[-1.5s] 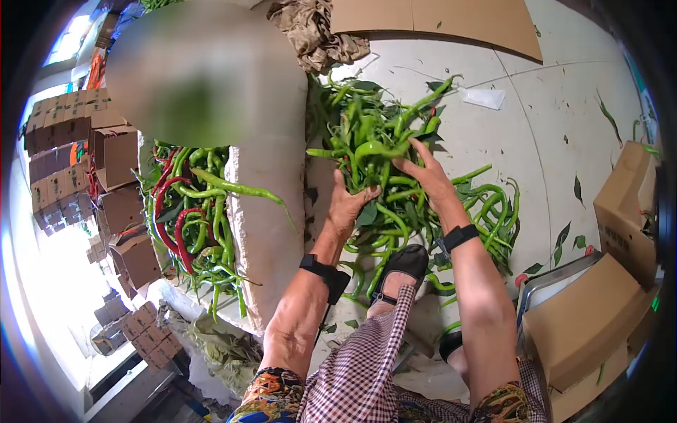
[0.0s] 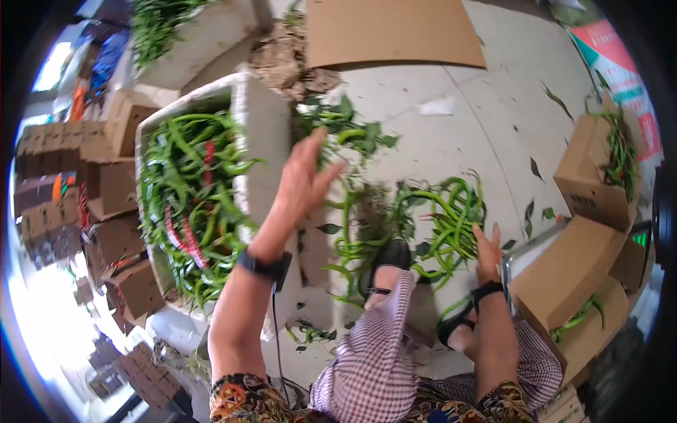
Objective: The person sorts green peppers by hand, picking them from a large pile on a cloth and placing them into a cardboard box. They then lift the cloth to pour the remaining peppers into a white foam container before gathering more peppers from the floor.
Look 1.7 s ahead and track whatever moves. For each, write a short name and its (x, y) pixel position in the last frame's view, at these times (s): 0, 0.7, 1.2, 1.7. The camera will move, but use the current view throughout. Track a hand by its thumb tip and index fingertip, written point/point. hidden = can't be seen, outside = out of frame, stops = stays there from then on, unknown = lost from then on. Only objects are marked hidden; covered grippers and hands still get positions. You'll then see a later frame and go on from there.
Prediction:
bunch of green peppers with leaves: (446, 222) (416, 217) (414, 208) (427, 203)
left hand: (332, 162)/(314, 128) (359, 203)/(351, 181) (367, 195)/(351, 180) (423, 192)/(411, 170)
right hand: (476, 226)/(495, 223) (467, 254)/(480, 246) (431, 261)/(441, 252) (431, 232)/(451, 219)

